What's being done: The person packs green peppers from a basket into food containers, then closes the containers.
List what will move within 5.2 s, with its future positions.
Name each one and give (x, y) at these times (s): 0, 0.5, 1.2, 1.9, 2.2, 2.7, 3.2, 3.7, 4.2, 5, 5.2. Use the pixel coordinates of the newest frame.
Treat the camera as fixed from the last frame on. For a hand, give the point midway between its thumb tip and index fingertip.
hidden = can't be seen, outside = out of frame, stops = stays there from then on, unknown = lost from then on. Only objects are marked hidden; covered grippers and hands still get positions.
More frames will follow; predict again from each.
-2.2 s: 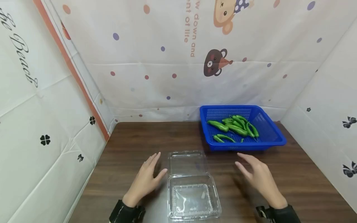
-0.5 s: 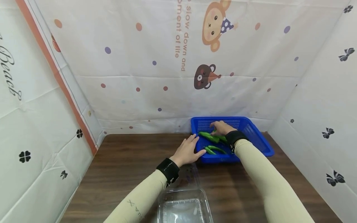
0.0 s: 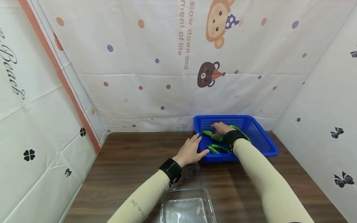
large plump green pepper: (213, 136) (213, 135) (213, 131) (209, 127) (207, 131) (203, 140) (199, 153) (191, 167) (184, 185) (180, 201) (182, 197)
right hand: (212, 134) (213, 136) (215, 133) (212, 129) (209, 133) (205, 142) (201, 155) (196, 172) (189, 189) (184, 204) (186, 200)

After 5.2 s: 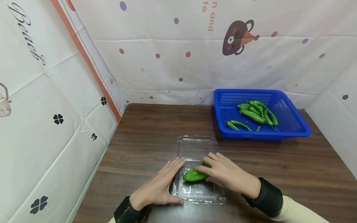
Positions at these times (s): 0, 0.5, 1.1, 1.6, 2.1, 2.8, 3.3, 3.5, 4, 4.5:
large plump green pepper: (198, 175) (195, 179) (193, 181) (194, 181) (194, 182) (195, 185) (197, 183) (197, 187) stops
right hand: (202, 177) (198, 182) (196, 182) (197, 182) (198, 185) (198, 186) (201, 178) (205, 165) (228, 126) (241, 110)

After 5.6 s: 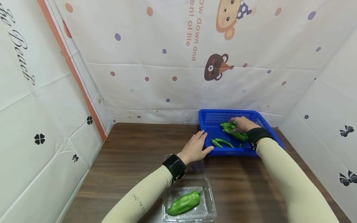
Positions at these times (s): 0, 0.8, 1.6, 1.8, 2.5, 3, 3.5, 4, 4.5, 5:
long tapered green pepper: (236, 134) (235, 134) (233, 134) (233, 134) (232, 134) (232, 131) (232, 129) stops

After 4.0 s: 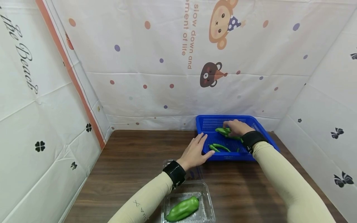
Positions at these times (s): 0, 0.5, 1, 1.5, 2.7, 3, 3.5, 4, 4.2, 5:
long tapered green pepper: (226, 133) (226, 132) (227, 131) (225, 131) (225, 133) (224, 135) (221, 137) (217, 141) (215, 142) (207, 153)
left hand: (212, 144) (211, 143) (210, 143) (210, 143) (209, 144) (209, 145) (207, 146) (203, 148) (202, 150) (192, 162)
right hand: (228, 133) (227, 133) (228, 132) (227, 133) (227, 136) (226, 137) (223, 141) (219, 144) (218, 146) (210, 157)

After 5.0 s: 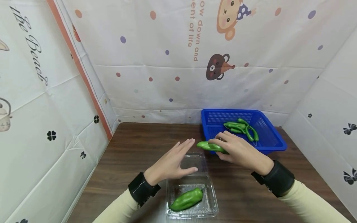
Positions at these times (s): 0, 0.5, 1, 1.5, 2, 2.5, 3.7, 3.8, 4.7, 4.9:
long tapered green pepper: (212, 147) (208, 153) (202, 159) (196, 164) (188, 172) (183, 177) (180, 186) (179, 186) (178, 191) (178, 191)
left hand: (197, 156) (192, 162) (185, 168) (181, 172) (176, 180) (172, 187) unknown
right hand: (215, 151) (211, 157) (206, 163) (200, 170) (190, 177) (185, 180) (183, 188) (182, 188) (182, 191) (182, 191)

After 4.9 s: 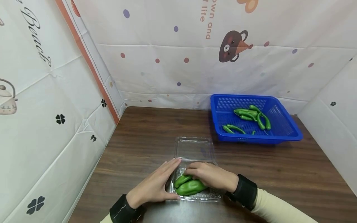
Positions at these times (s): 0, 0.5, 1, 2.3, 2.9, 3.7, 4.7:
right hand: (189, 179) (188, 177) (192, 161) (231, 114) (247, 105) (258, 108) (265, 116)

